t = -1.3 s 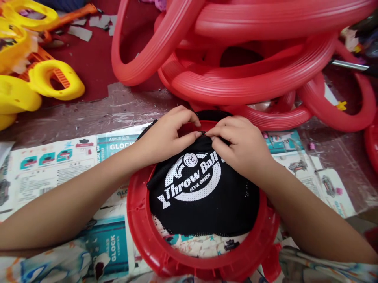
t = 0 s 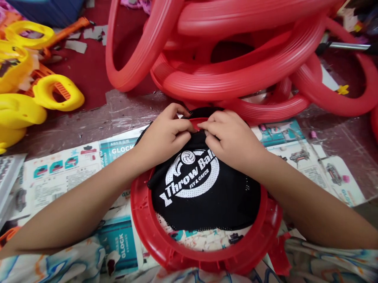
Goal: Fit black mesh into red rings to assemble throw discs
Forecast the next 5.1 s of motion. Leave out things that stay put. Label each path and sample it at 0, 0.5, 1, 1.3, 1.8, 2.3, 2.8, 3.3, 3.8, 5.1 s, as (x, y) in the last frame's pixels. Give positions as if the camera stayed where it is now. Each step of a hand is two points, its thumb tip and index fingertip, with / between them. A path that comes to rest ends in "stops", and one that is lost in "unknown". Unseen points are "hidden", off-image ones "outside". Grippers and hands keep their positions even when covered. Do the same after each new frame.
red plastic ring frame: (206, 197) (204, 193) (198, 195) (208, 212) (202, 209) (197, 212) (195, 210) (198, 216) (201, 219) (199, 214)
black mesh with Throw Ball logo: (194, 176) (193, 173) (188, 179) (192, 192) (193, 188) (193, 193) (193, 189) (192, 193) (193, 196) (190, 193)
left hand: (186, 129)/(195, 133) (182, 127)/(192, 122) (169, 131)/(174, 120) (166, 150)/(172, 142) (180, 146)/(179, 145) (178, 144)/(176, 147) (174, 143)/(175, 146) (171, 147)/(170, 148) (188, 153)/(188, 152) (180, 144)/(179, 147)
right hand: (207, 129)/(198, 130) (218, 137)/(224, 131) (207, 186)/(210, 192) (208, 171)/(205, 172) (186, 146)/(187, 143) (184, 142)/(187, 145) (188, 137)/(194, 144) (202, 147)/(204, 146) (200, 148)/(200, 146) (200, 139)/(201, 147)

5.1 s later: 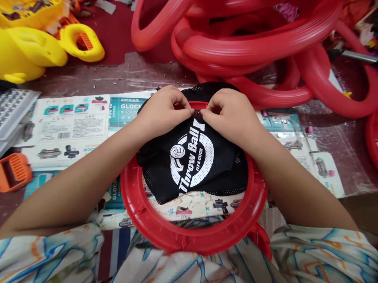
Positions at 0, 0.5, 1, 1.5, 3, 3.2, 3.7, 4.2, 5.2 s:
left hand: (189, 111)/(187, 113) (179, 109)/(176, 111) (196, 117)/(195, 118) (196, 114)/(194, 114) (191, 112)/(185, 116) (189, 112)/(185, 115) (207, 113)/(205, 116) (207, 113)/(200, 116) (197, 107)/(193, 111)
right hand: (208, 110)/(208, 117) (217, 145)/(227, 145) (218, 145)/(230, 144) (214, 120)/(200, 121) (215, 123)/(202, 123) (215, 118)/(205, 116) (221, 119)/(212, 122) (225, 119)/(212, 121) (225, 132)/(213, 121)

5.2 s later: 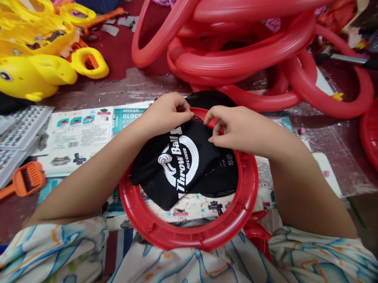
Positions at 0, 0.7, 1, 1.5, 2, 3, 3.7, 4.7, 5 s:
left hand: (190, 114)/(187, 117) (178, 108)/(176, 112) (173, 118)/(168, 124) (190, 119)/(189, 122) (187, 119)/(186, 122) (179, 115)/(180, 119) (173, 117)/(172, 119) (189, 113)/(189, 115) (188, 114)/(186, 115)
right hand: (217, 136)/(205, 126) (212, 126)/(201, 117) (217, 128)/(197, 128) (203, 121)/(195, 125) (204, 121)/(192, 121) (212, 153)/(195, 147) (213, 133)/(204, 118) (215, 123)/(192, 117) (217, 123)/(194, 117)

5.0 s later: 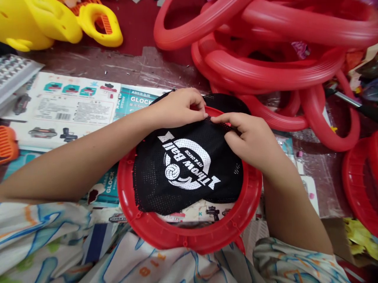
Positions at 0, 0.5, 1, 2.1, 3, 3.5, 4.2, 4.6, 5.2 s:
red plastic ring frame: (190, 179) (190, 178) (188, 174) (197, 180) (194, 178) (197, 179) (193, 182) (194, 183) (207, 190)
black mesh with Throw Ball logo: (186, 164) (187, 164) (183, 160) (186, 167) (187, 166) (185, 167) (186, 170) (182, 176) (199, 182)
left hand: (203, 115)/(200, 116) (203, 116)/(198, 117) (197, 111)/(191, 113) (203, 117)/(202, 117) (203, 115)/(200, 118) (202, 115)/(201, 118) (207, 126)/(208, 113) (186, 123)/(186, 110) (193, 131)/(191, 116)
right hand: (233, 132)/(210, 120) (227, 133)/(207, 124) (223, 139)/(212, 131) (228, 129)/(208, 122) (225, 129)/(208, 124) (229, 133)/(212, 125) (233, 138)/(220, 116) (212, 157)/(212, 136) (222, 141)/(219, 135)

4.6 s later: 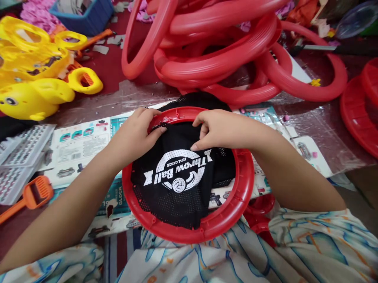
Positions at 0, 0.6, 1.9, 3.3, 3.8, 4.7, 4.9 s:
red plastic ring frame: (188, 175) (200, 177) (192, 171) stops
black mesh with Throw Ball logo: (176, 171) (191, 172) (188, 169) (191, 169) stops
left hand: (164, 126)/(163, 116) (172, 130)/(169, 120) (174, 120)/(171, 124) (178, 115)/(183, 115) (185, 116)/(185, 119) stops
right hand: (195, 147)/(191, 129) (194, 129)/(189, 125) (191, 119)/(182, 124) (198, 119)/(186, 113) (199, 112)/(190, 112) stops

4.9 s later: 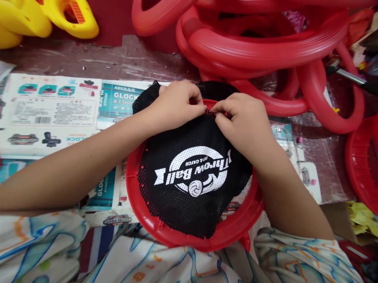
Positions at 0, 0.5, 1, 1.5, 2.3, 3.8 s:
left hand: (201, 108)/(198, 112) (200, 105)/(195, 110) (186, 108)/(185, 109) (205, 110)/(201, 114) (203, 108)/(200, 112) (202, 102)/(199, 107)
right hand: (221, 110)/(208, 110) (215, 130)/(214, 113) (218, 119)/(206, 121) (223, 114)/(210, 115) (220, 116)/(214, 120) (222, 111)/(209, 111)

